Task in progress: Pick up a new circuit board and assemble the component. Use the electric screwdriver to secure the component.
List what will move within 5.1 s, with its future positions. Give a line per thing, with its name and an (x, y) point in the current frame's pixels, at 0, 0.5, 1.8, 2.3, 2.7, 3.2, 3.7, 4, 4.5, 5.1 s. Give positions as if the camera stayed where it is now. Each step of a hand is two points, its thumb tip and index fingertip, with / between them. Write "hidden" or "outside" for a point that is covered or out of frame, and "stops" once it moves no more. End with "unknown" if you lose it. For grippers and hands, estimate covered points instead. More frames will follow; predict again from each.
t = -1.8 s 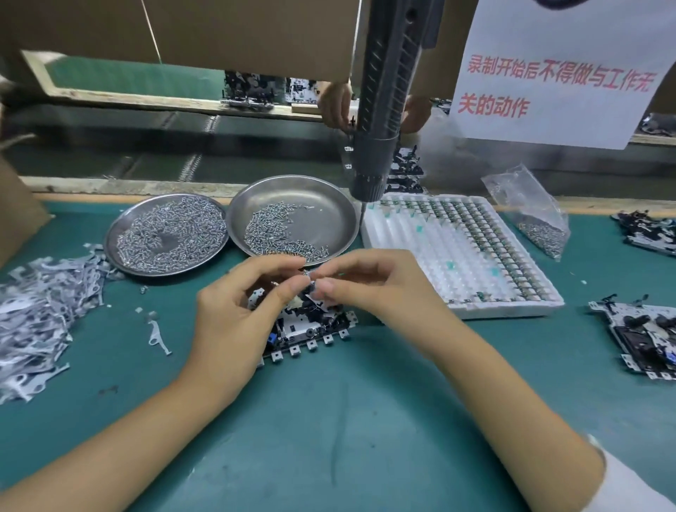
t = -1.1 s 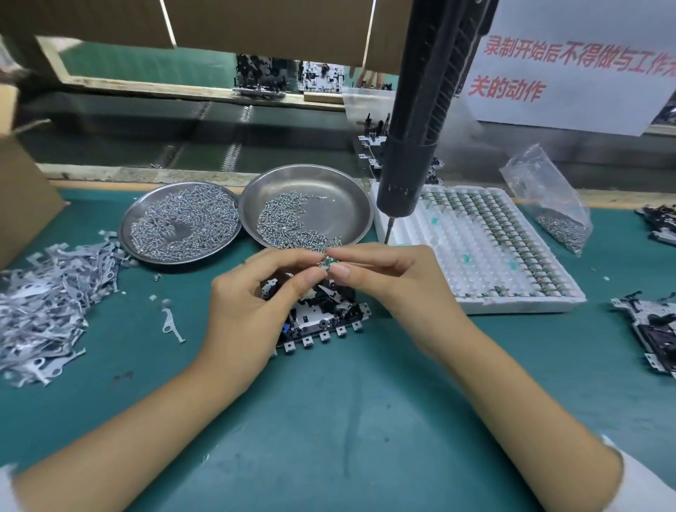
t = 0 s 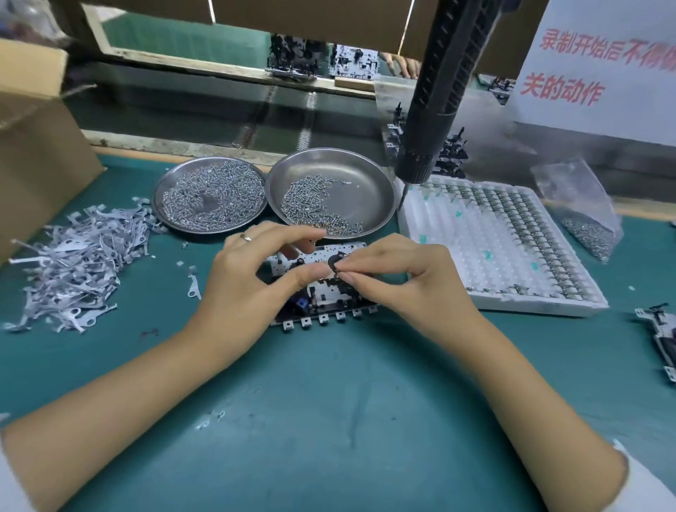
black electric screwdriver: (444, 79) (444, 79) (451, 53) (412, 107) (405, 119) (403, 124) (397, 134) (443, 127) (409, 127) outside
black and silver mechanism board: (322, 287) (321, 287) (320, 283) (315, 284) (311, 285) (310, 286) (312, 285) (317, 285) (318, 285) (317, 299)
small metal and green component: (335, 270) (324, 304) (329, 299) (324, 299) (323, 300) (323, 300) (323, 299) (328, 299) (327, 298) hidden
left hand: (333, 263)/(331, 230) (293, 244)/(312, 245) (331, 308)/(339, 284) (332, 310)/(339, 279) (331, 311)/(333, 278) (337, 310)/(338, 282) (334, 310)/(337, 284) (331, 310)/(339, 282) (330, 312)/(337, 284) (256, 222)/(278, 212)
right hand: (344, 278)/(337, 255) (329, 306)/(322, 297) (404, 80)/(508, 19) (350, 129)/(374, 140) (345, 145)/(370, 150) (341, 148)/(369, 156) (340, 154)/(369, 156) (377, 132)/(401, 132) (356, 146)/(381, 148) (271, 345)/(279, 322)

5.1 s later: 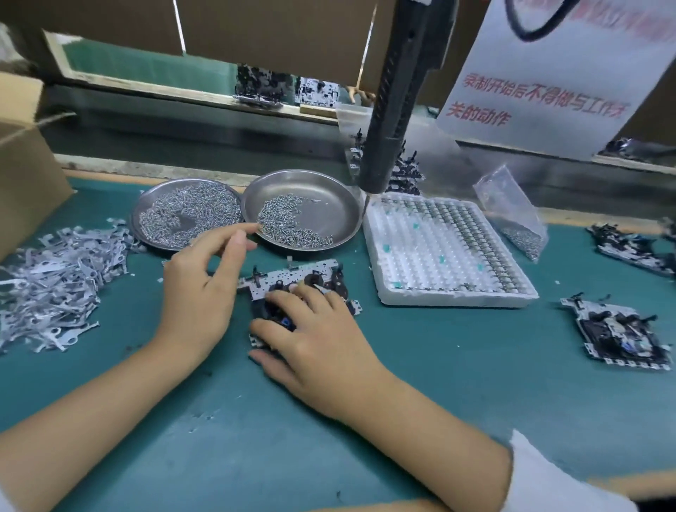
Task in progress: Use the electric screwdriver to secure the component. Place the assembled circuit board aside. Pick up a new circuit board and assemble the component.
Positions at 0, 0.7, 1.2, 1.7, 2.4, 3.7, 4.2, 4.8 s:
black and silver mechanism board: (299, 301) (580, 336) (605, 322) stops
black and silver mechanism board: (401, 167) (401, 167) (401, 167) (406, 153) (391, 119) (294, 294) (306, 293) (302, 295)
thin grey lever: hidden hidden hidden hidden hidden (241, 284) (314, 273) (304, 295)
left hand: (241, 233)/(261, 224) (245, 234)/(265, 229) (274, 236)/(293, 226) (390, 166)/(387, 137) (353, 139)/(359, 126) (227, 258)/(224, 249) (314, 275)/(315, 255) (302, 295)/(303, 282)
right hand: (257, 346)/(263, 326) (561, 383)/(553, 366) (417, 325)/(405, 304) (339, 272)/(331, 231) (350, 268)/(347, 230) (303, 296)/(292, 273) (327, 282)/(314, 272) (315, 302)/(303, 291)

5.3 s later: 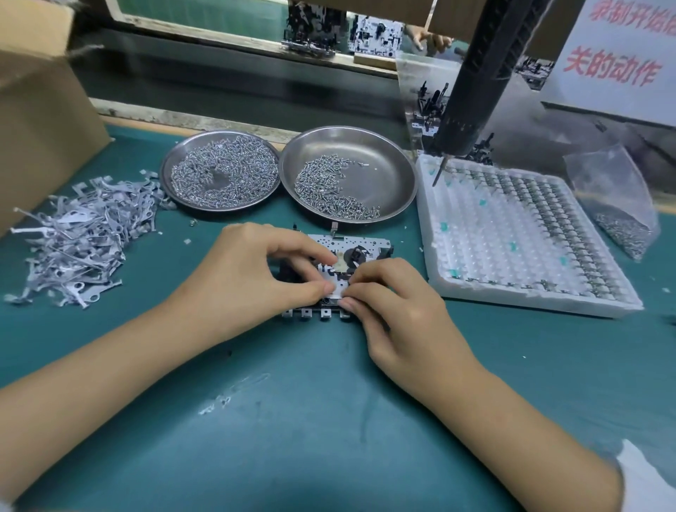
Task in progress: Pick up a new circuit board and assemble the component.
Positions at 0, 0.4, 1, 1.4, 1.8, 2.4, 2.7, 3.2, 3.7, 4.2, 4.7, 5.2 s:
left hand: (336, 290)/(343, 263) (336, 290)/(344, 266) (329, 243)/(329, 229) (236, 188)/(238, 182) (230, 159)/(228, 164) (295, 188)/(289, 179) (299, 190)/(301, 174) (346, 213)/(338, 180) (363, 230)/(357, 194) (375, 246)/(375, 214) (373, 240)/(369, 213) (359, 237)/(353, 209)
right hand: (352, 292)/(354, 291) (356, 289)/(355, 293) (374, 259)/(367, 271) (370, 259)/(363, 273) (371, 261)/(364, 276) (343, 203)/(338, 202) (352, 191)/(346, 192) (356, 190)/(359, 188) (366, 214)/(356, 215) (365, 246)/(365, 242) (366, 231)/(366, 231) (374, 230)/(369, 227)

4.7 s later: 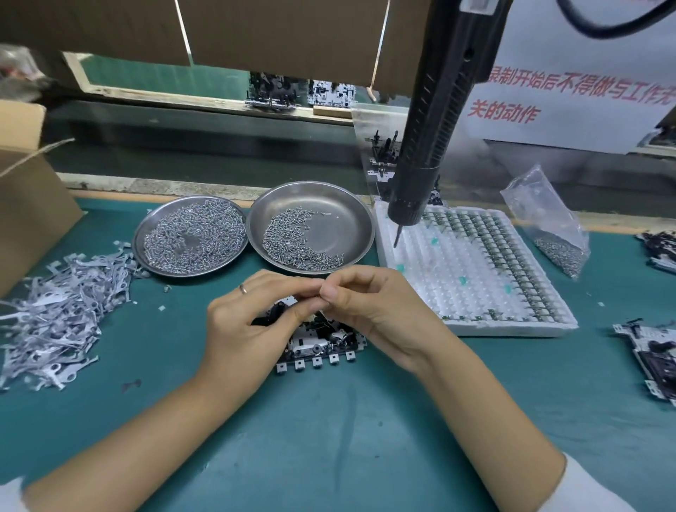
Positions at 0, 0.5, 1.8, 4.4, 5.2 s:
left hand: (328, 297)/(321, 275) (317, 294)/(308, 271) (320, 293)/(308, 276) (298, 276)/(299, 259) (318, 295)/(318, 272)
right hand: (320, 292)/(320, 292) (328, 289)/(323, 286) (314, 278)/(308, 297) (393, 190)/(386, 203) (327, 296)/(325, 276)

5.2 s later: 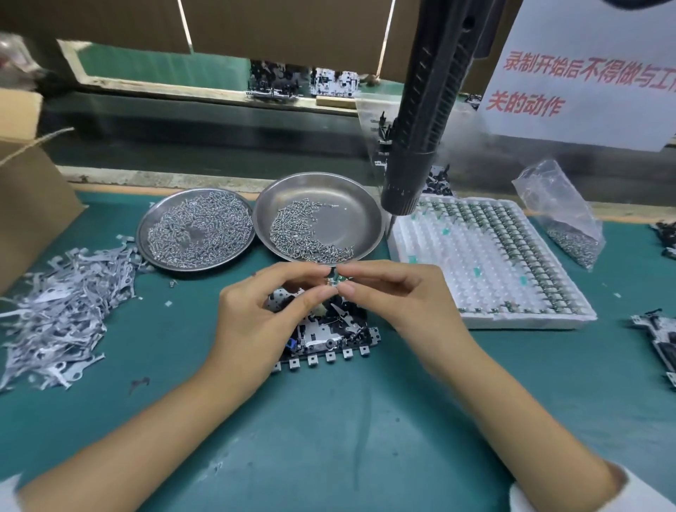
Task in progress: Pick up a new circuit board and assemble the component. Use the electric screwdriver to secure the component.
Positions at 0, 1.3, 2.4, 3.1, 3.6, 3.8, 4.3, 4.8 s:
black electric screwdriver: (433, 95) (433, 95) (433, 95) (434, 83) (393, 162) (391, 165) (388, 170) (386, 174)
black and silver mechanism board: (321, 328) (306, 328) (315, 329) (309, 323) (299, 330) stops
small metal and green component: (336, 281) (316, 335) (320, 339) (320, 336) (320, 340) stops
left hand: (333, 289)/(333, 265) (294, 285)/(304, 274) (321, 354)/(324, 329) (323, 350)/(327, 329) (322, 349)/(321, 334) (324, 349)/(321, 334) (323, 348)/(317, 337) (321, 350)/(316, 339)
right hand: (341, 289)/(338, 269) (320, 339)/(313, 329) (351, 302)/(336, 283) (351, 136)/(402, 106) (323, 204)/(362, 187) (321, 206)/(362, 184) (317, 210)/(358, 187) (318, 215)/(358, 194)

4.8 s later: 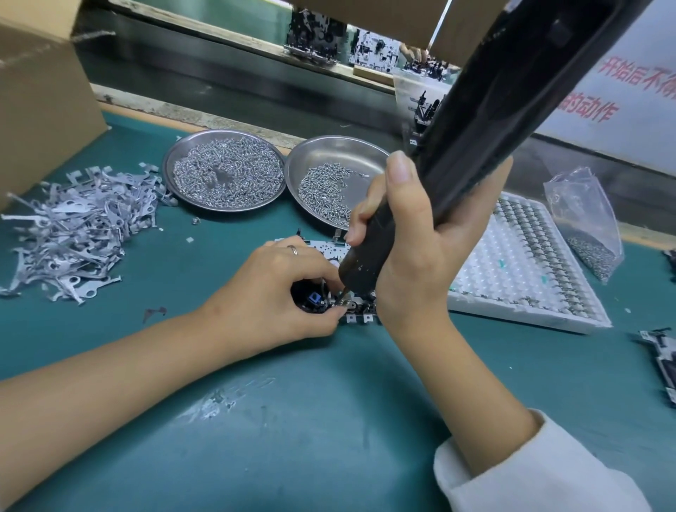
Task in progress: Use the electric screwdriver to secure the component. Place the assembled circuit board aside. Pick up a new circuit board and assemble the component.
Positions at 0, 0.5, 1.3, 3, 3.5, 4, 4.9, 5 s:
black electric screwdriver: (481, 118) (489, 120) outside stops
black and silver mechanism board: (330, 283) (333, 283) (339, 288) outside outside outside hidden hidden
black and silver mechanism board: (465, 166) (465, 166) (465, 166) (465, 166) (440, 137) (410, 103) (320, 282) (319, 280)
left hand: (346, 309)/(341, 297) (345, 307)/(351, 289) (275, 191)/(300, 191) unknown
right hand: (392, 155)/(437, 140) (411, 153)/(445, 137) (265, 316)/(283, 298) (362, 245)/(360, 196) (361, 259)/(362, 210) (367, 241)/(368, 189) (325, 313)/(319, 269) (324, 313)/(318, 270)

